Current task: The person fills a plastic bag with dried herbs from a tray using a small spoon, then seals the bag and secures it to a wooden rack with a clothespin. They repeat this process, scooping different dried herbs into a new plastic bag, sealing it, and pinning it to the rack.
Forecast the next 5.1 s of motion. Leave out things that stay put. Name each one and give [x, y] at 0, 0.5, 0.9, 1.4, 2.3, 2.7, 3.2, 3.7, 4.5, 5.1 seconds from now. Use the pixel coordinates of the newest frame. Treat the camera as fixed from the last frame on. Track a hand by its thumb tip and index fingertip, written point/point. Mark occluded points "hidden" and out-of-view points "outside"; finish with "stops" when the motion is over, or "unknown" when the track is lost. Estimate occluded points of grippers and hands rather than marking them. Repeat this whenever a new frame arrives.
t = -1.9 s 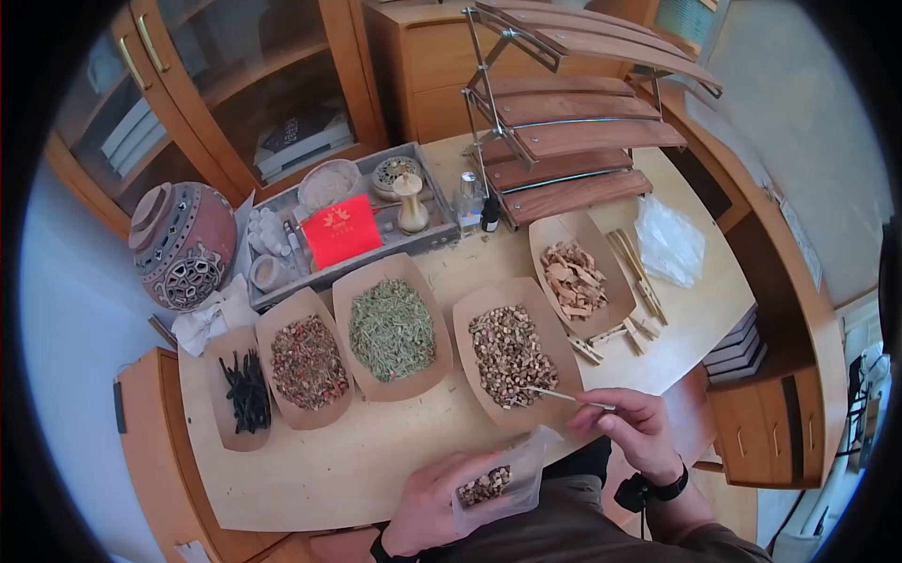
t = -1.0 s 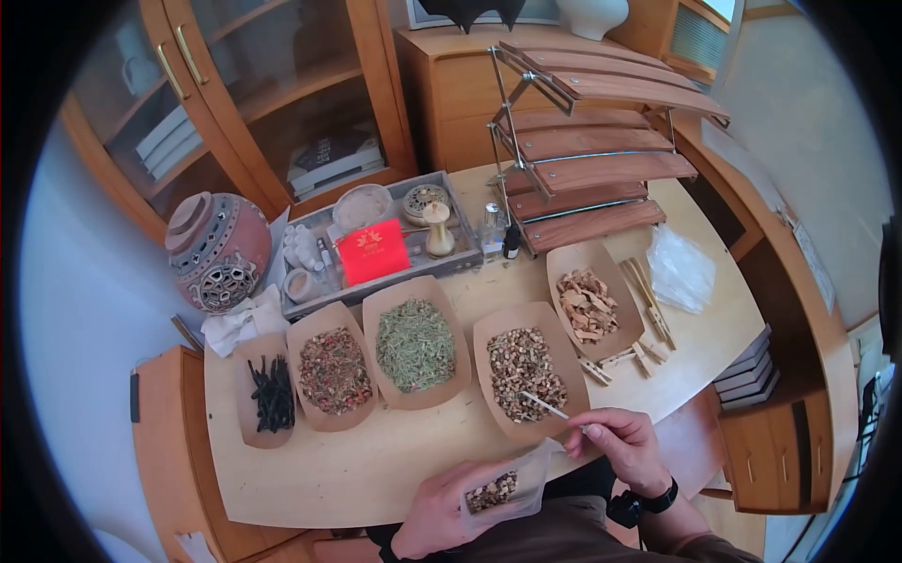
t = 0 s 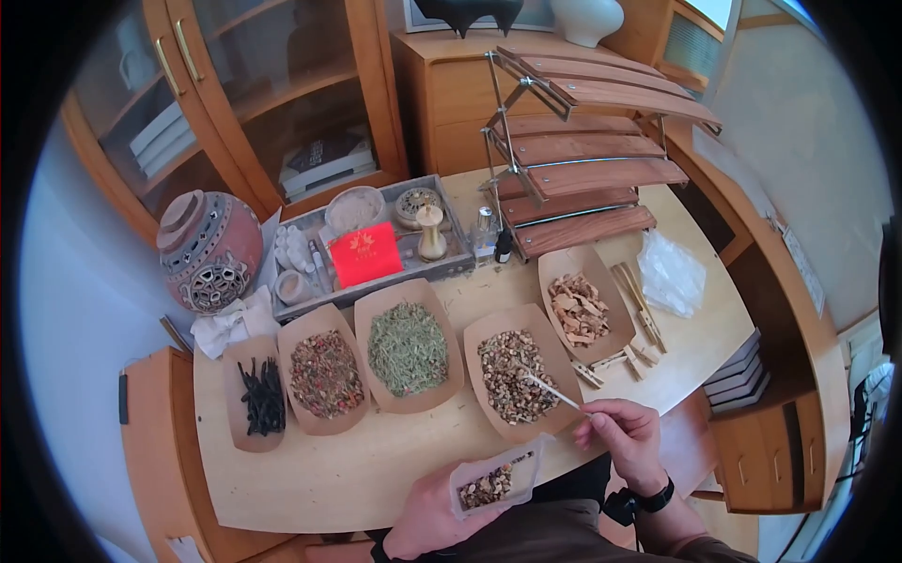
small long-handled spoon: [555, 393] [546, 466] [567, 405] [536, 410] [548, 462] [543, 454] [566, 415] [548, 401] [550, 392] [554, 414]
right hand: [594, 419]/[581, 407] [607, 480]/[596, 478] [622, 432]/[610, 424] [575, 427]/[562, 418] [614, 467]/[602, 463] [608, 472]/[591, 472] [618, 424]/[602, 420] [589, 414]/[573, 404] [594, 412]/[583, 401] [611, 415]/[596, 413]

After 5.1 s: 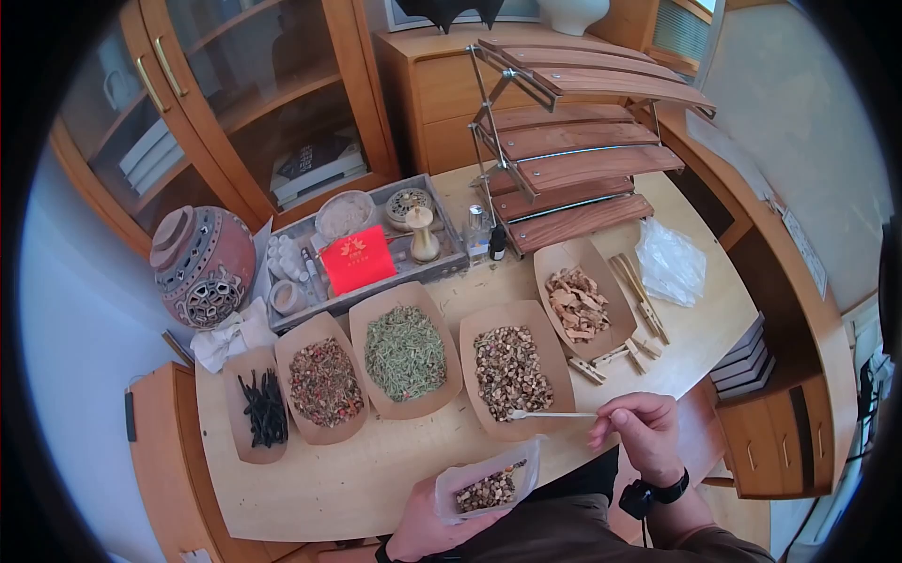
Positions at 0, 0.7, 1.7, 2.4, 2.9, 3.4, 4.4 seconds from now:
small long-handled spoon: [555, 414] [559, 406] [549, 415] [543, 417] [547, 414] [566, 404] [561, 374]
right hand: [614, 413]/[598, 411] [605, 404]/[590, 402] [603, 411]/[590, 411] [598, 414]/[584, 414] [602, 413]/[588, 411] [621, 407]/[609, 405] [604, 396]/[593, 384]

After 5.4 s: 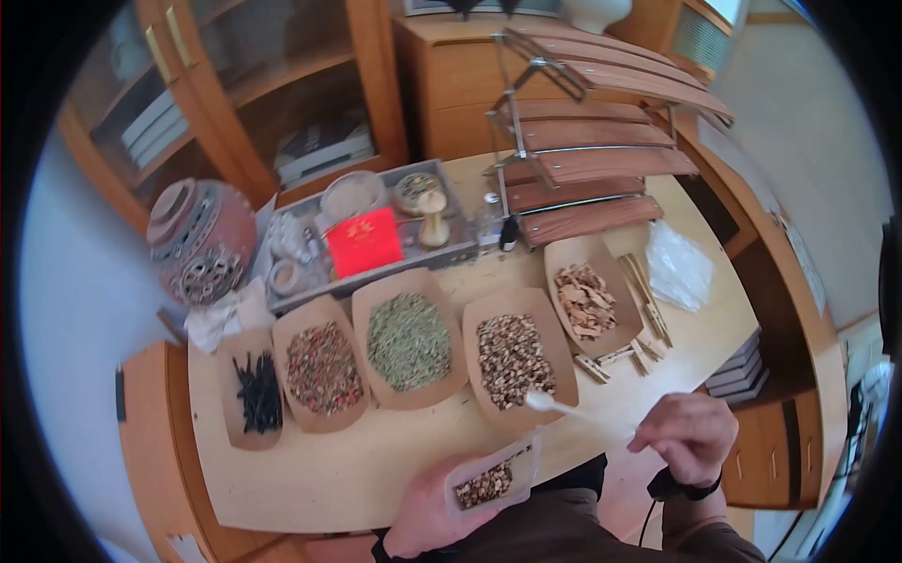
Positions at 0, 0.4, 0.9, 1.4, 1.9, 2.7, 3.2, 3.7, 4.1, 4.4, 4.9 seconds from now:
small long-handled spoon: [578, 414] [553, 406] [558, 370] [565, 358] [538, 462] [573, 394] [566, 363] [563, 359] [562, 358] [569, 360] [565, 351]
left hand: [506, 504]/[499, 454] [519, 501]/[517, 455] [513, 501]/[506, 457] [503, 496]/[493, 453] stops
right hand: [653, 433]/[640, 431] [600, 416]/[585, 410] [590, 390]/[579, 378] [614, 385]/[603, 372] [607, 469]/[600, 468] [626, 392]/[616, 389] [598, 379]/[589, 368] [605, 377]/[596, 366] [612, 379]/[603, 369] [618, 382]/[608, 368] [620, 377]/[610, 365]

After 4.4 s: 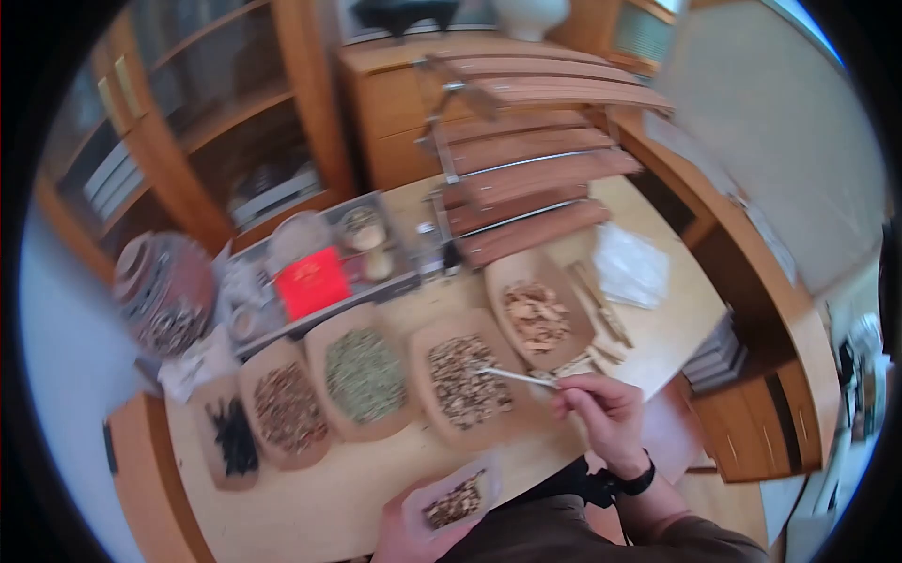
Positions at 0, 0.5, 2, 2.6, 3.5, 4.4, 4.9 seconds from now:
small translucent plastic bag: [454, 498] [455, 492] [421, 488] [410, 483] [419, 475] [410, 476] [409, 475]
small long-handled spoon: [520, 377] [516, 368] [506, 367] [534, 384] [503, 375] [505, 372] [504, 364]
left hand: [488, 519]/[476, 478] [476, 515]/[459, 473] [442, 519]/[429, 477] [431, 518]/[419, 477] [435, 514]/[428, 469] [427, 516]/[420, 476] [427, 514]/[418, 477]
right hand: [574, 392]/[561, 381] [575, 388]/[563, 377] [554, 379]/[542, 371] [573, 394]/[564, 387] [565, 380]/[552, 371] [541, 378]/[531, 371] [549, 372]/[538, 364]

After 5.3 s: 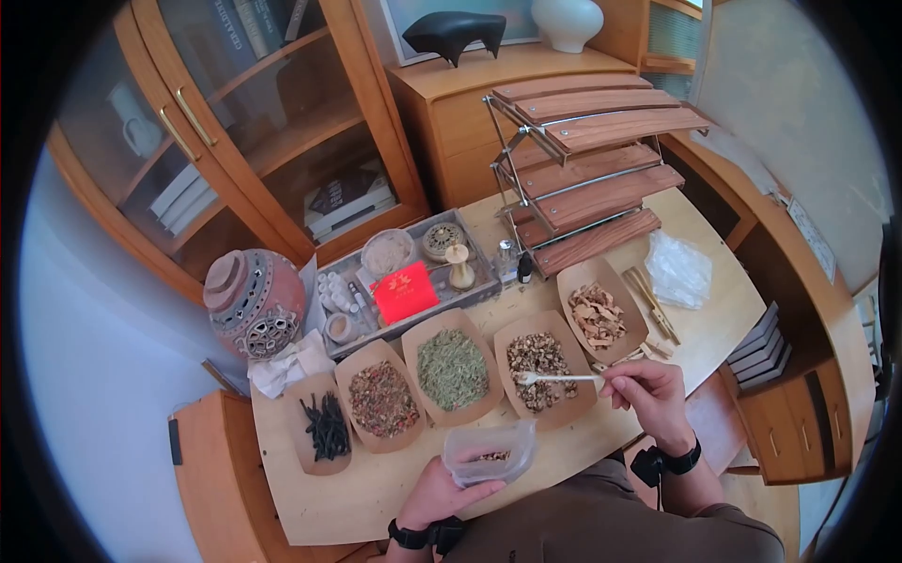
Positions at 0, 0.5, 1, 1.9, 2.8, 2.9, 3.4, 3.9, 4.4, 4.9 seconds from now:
small translucent plastic bag: [489, 452] [489, 451] [486, 456] [394, 487] [408, 489] [407, 491] [408, 492] [419, 490] [442, 488] [435, 481]
small long-handled spoon: [560, 377] [533, 420] [573, 366] [574, 377] stops
left hand: [501, 486]/[495, 453] [502, 483]/[497, 450] [502, 488]/[494, 451] [425, 505]/[404, 479] [436, 508]/[415, 480] [436, 510]/[414, 481] [435, 511]/[416, 483] [441, 508]/[424, 479] [465, 499]/[448, 469] [458, 502]/[434, 473]
right hand: [615, 377]/[604, 371] [595, 425]/[579, 422] [615, 386]/[606, 375] [596, 389]/[594, 369] [479, 458]/[468, 446] [473, 464]/[466, 448] [469, 458]/[466, 447] [472, 454]/[468, 449] [454, 497]/[431, 493] [582, 441]/[589, 434]

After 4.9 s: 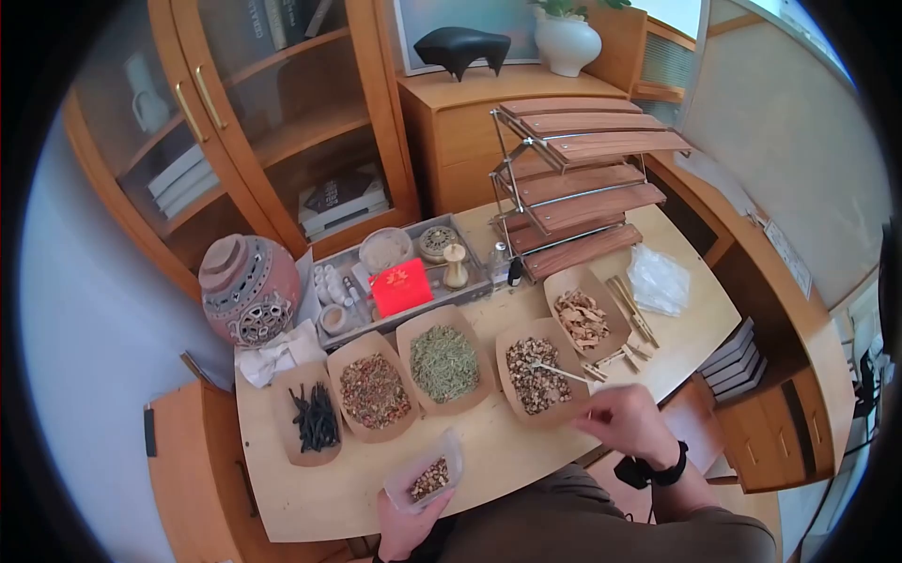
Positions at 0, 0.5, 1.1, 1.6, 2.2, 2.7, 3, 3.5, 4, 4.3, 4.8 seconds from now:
small translucent plastic bag: [426, 473] [420, 476] [528, 434] [503, 451] [490, 465] [481, 462] [499, 450] [501, 447] [515, 443] [515, 443] [522, 452]
left hand: [448, 494]/[424, 465] [448, 492]/[420, 465] [528, 462]/[518, 439] [494, 465]/[496, 453] [484, 469]/[488, 456] [484, 462]/[485, 449] [492, 452]/[488, 444] [487, 451]/[491, 440] [493, 453]/[506, 440] [488, 451]/[494, 428] [495, 453]/[503, 438]
right hand: [572, 430]/[578, 423] [566, 425]/[557, 405] [576, 422]/[577, 409] [531, 460]/[521, 449] [514, 453]/[509, 446] [519, 450]/[513, 445] [527, 451]/[518, 444] [533, 444]/[526, 440] [535, 435]/[528, 432] [541, 434]/[524, 421] [545, 440]/[528, 431]

